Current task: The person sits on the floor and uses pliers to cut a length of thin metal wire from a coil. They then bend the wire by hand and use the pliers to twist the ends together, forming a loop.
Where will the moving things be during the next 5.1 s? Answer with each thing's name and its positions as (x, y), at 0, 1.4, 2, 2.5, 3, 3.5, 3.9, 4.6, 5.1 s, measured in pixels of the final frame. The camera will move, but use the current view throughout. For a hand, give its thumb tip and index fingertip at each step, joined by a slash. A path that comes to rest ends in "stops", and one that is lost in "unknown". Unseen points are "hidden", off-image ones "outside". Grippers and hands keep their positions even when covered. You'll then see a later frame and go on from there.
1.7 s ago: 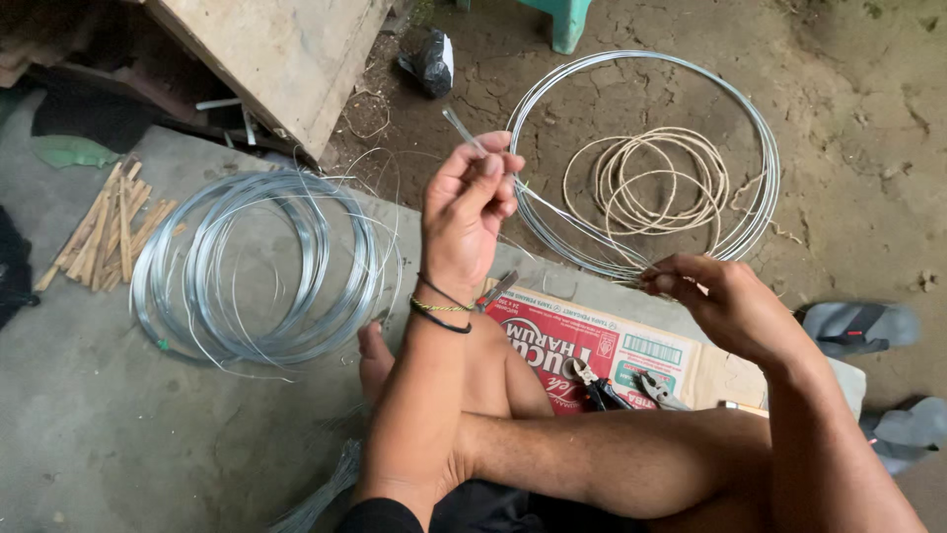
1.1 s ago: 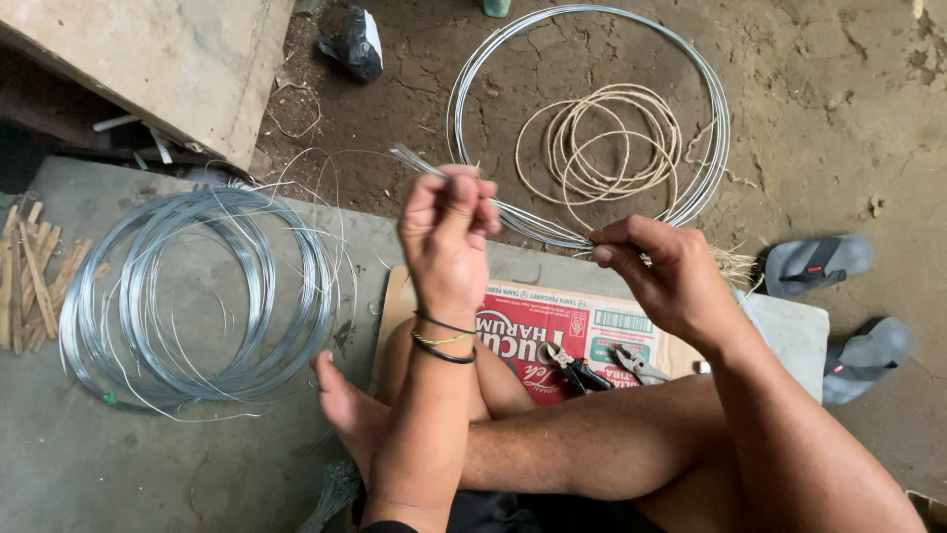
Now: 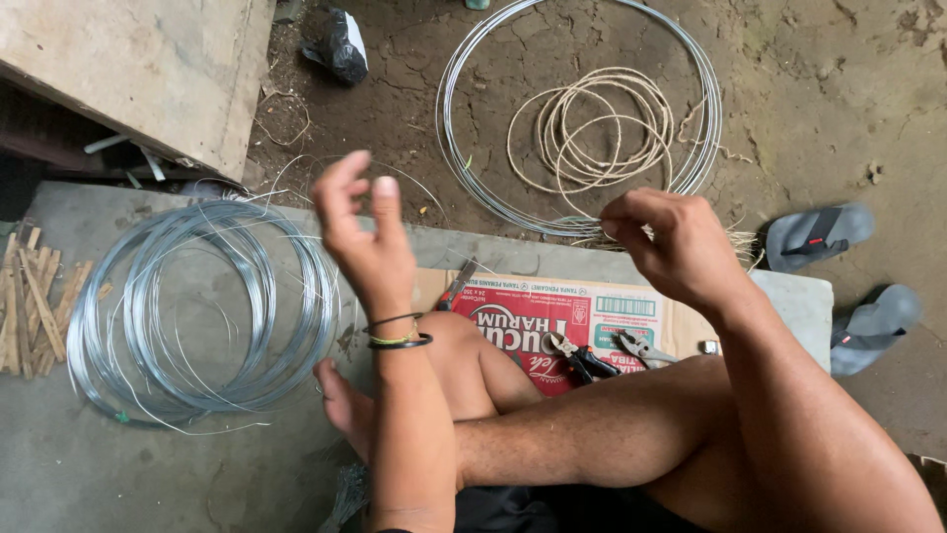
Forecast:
bunch of thin metal wire strands: (592, 228) (522, 211) (509, 201) (506, 189) (521, 198) (513, 206) (500, 217) (495, 213) (545, 231)
black and orange cutting pliers: (579, 358) (579, 358) (568, 295) (560, 242) (554, 237) (552, 239) (543, 248) (577, 346) (577, 346)
left hand: (385, 177)/(361, 156) (509, 217)/(526, 210) (501, 202)/(513, 206) (496, 195)/(509, 202) (506, 203)/(518, 212) (505, 213)/(512, 196) (496, 233)/(528, 199) (488, 225)/(510, 201) (529, 240)/(554, 218)
right hand: (611, 223)/(609, 221) (577, 360)/(565, 350) (553, 327)/(532, 260) (560, 256)/(555, 235) (534, 269)/(541, 219) (541, 265)/(544, 214) (525, 276)/(534, 229) (552, 289)/(550, 259) (573, 242)/(571, 236)

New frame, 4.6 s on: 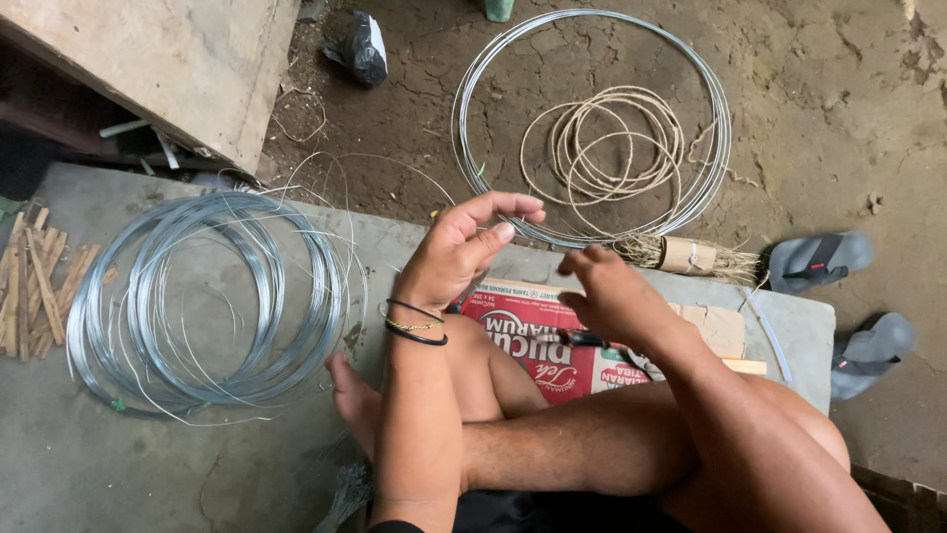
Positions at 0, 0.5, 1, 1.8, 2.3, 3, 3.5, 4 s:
bunch of thin metal wire strands: (515, 222) (565, 242) (592, 220) (597, 233) (589, 231) (566, 241) (464, 257) (462, 262)
left hand: (508, 233)/(530, 211) (550, 251)/(575, 230) (532, 211)/(545, 187) (589, 228)/(580, 198) (587, 227)/(576, 204) (549, 212)/(550, 222) (331, 195)/(336, 208) (262, 201)/(275, 214)
right hand: (563, 300)/(562, 271) (590, 255)/(588, 249) (607, 245)/(601, 240) (607, 254)/(606, 249) (608, 258)/(600, 240) (578, 256)/(573, 251) (557, 290)/(561, 291) (573, 290)/(576, 294)

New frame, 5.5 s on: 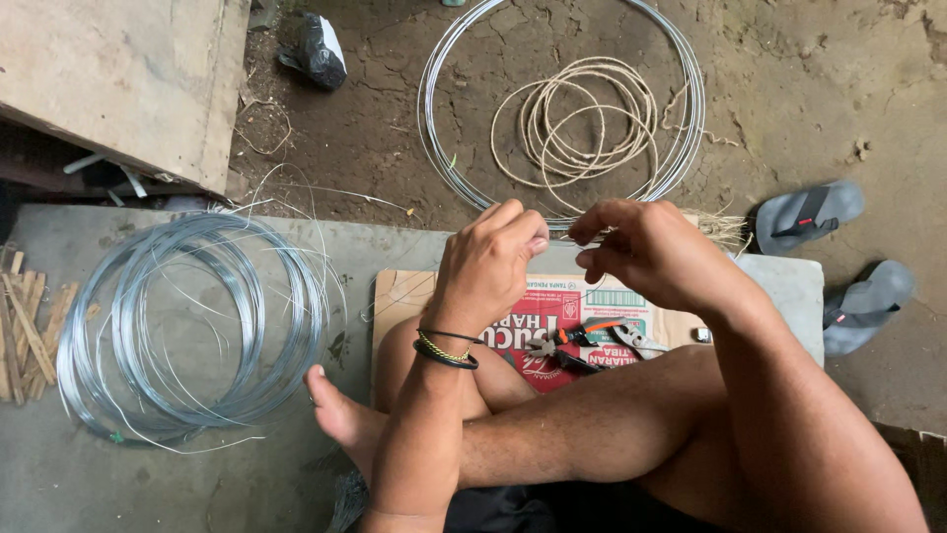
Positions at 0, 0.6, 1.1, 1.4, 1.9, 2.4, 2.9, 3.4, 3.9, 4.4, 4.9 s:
bunch of thin metal wire strands: (559, 240) (573, 228) (580, 218) (583, 223) (583, 229) (519, 234) (417, 228) (411, 244) (528, 237) (531, 233) (530, 202)
left hand: (536, 237)/(534, 241) (555, 222)/(547, 227) (567, 219)/(563, 228) (570, 235)/(572, 241) (580, 240)/(571, 255) (515, 223)/(526, 231) (312, 199)/(324, 203) (219, 229)/(235, 230) (335, 185)/(310, 167) (522, 240)/(523, 243) (516, 208)/(522, 209)
right hand: (590, 261)/(578, 237) (592, 222)/(602, 220) (600, 209)/(603, 202) (600, 220)/(606, 214) (595, 230)/(604, 225) (514, 285)/(513, 187) (519, 268)/(500, 240) (538, 263)/(527, 257) (551, 225)/(550, 223) (550, 241)/(540, 239) (562, 335)/(557, 295)

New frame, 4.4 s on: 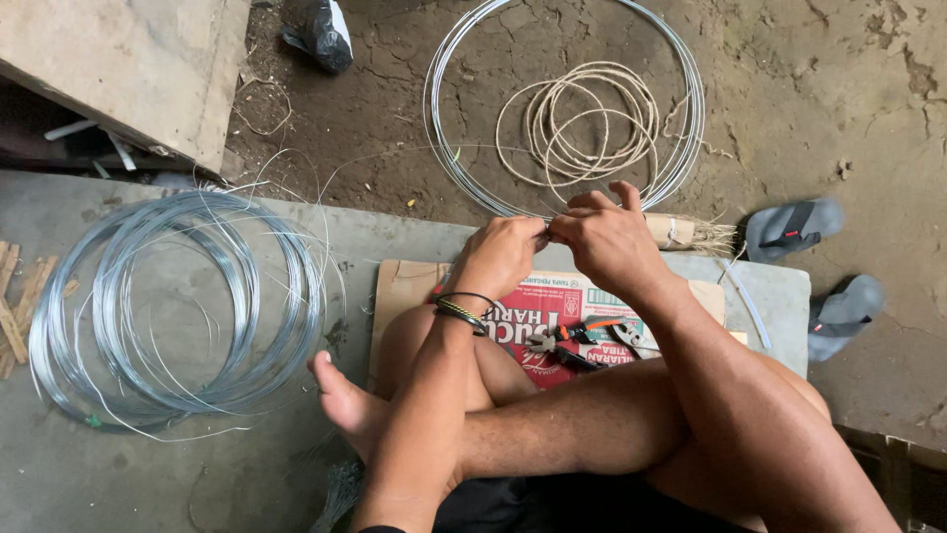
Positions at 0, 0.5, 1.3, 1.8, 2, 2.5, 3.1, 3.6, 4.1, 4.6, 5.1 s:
bunch of thin metal wire strands: (546, 227) (548, 195) (577, 228) (591, 225) (592, 236) (594, 246) (590, 222) (591, 228) (590, 241) (597, 259) (599, 263)
black and orange cutting pliers: (565, 339) (565, 339) (569, 310) (623, 270) (614, 276) (622, 275) (657, 269) (669, 265) (628, 278) stops
left hand: (537, 233)/(537, 236) (534, 200)/(540, 202) (567, 232)/(577, 239) (576, 234)/(586, 239) (583, 243)/(592, 245) (585, 251)/(597, 255) (573, 234)/(587, 236) (575, 240)/(589, 242) (581, 244)/(590, 248) (588, 261)/(592, 268) (587, 265)/(591, 275)
right hand: (565, 235)/(554, 233) (571, 331)/(567, 291) (570, 330)/(569, 307) (612, 295)/(606, 281) (603, 300)/(608, 264) (611, 294)/(618, 283) (622, 300)/(631, 255) (643, 276)/(673, 260) (601, 293)/(605, 274) (601, 291)/(611, 263) (605, 294)/(617, 265)

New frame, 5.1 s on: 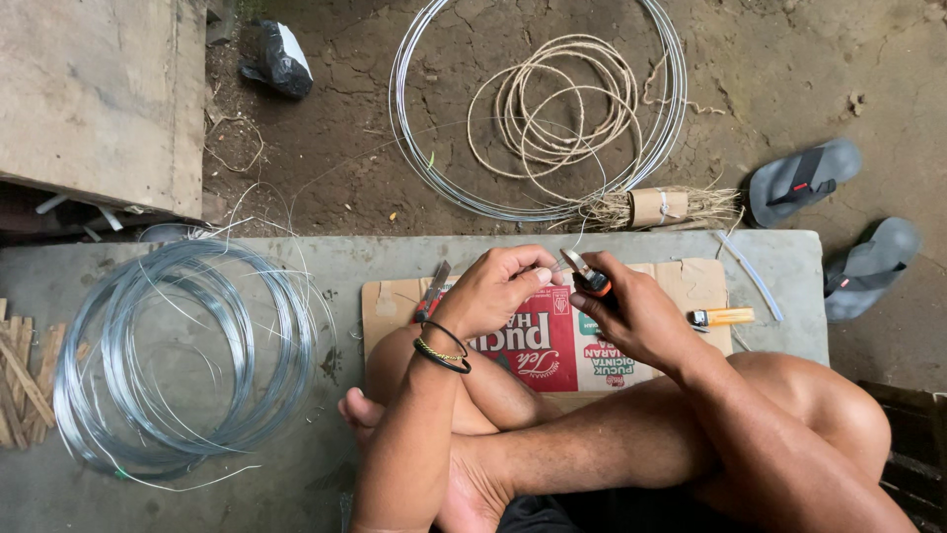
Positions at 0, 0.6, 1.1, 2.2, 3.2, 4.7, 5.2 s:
bunch of thin metal wire strands: (561, 269) (560, 270) (561, 270) (541, 271) (565, 294) (518, 247) (557, 261)
black and orange cutting pliers: (592, 280) (588, 280) (589, 280) (590, 286) (578, 307) stops
left hand: (548, 274)/(556, 282) (549, 276)/(565, 272) (546, 276)/(563, 276) (529, 280)/(564, 232) (541, 318)/(581, 306) (448, 264)/(443, 252) (554, 254)/(552, 246)
right hand: (572, 301)/(582, 267) (569, 304)/(578, 270) (568, 304)/(580, 271) (564, 308)/(578, 283) (584, 301)/(570, 277) (628, 258)/(629, 249) (580, 282)/(580, 277)

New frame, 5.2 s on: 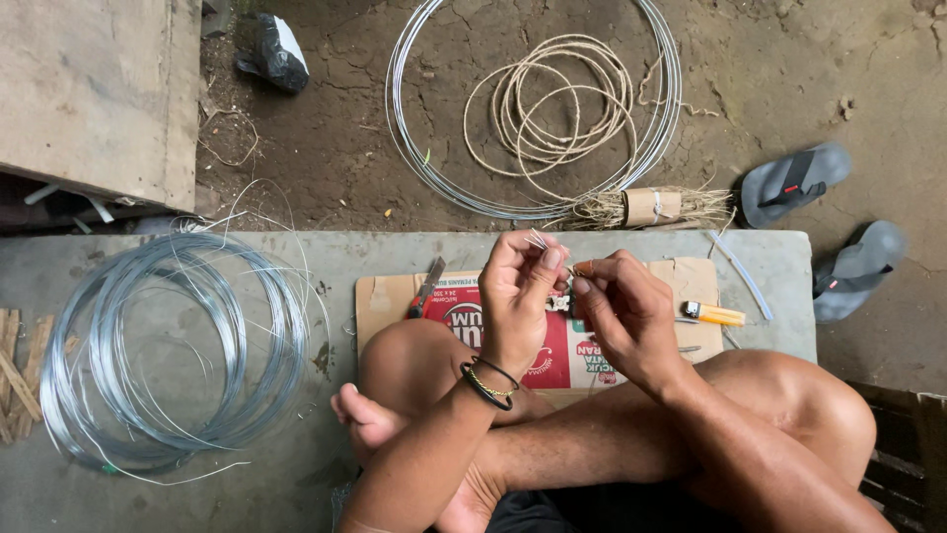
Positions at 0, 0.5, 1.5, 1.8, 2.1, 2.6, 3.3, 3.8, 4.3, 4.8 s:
bunch of thin metal wire strands: (556, 259) (567, 258) (566, 263) (572, 262) (581, 273) (583, 273) (589, 275) (584, 270) (550, 266) (558, 264)
left hand: (554, 252)/(552, 244) (572, 264)/(560, 228) (569, 260)/(556, 227) (575, 260)/(566, 226) (572, 267)/(565, 247) (576, 267)/(575, 251) (583, 273)/(577, 258) (580, 271)/(564, 232) (526, 243)/(528, 251) (544, 248)/(516, 218)

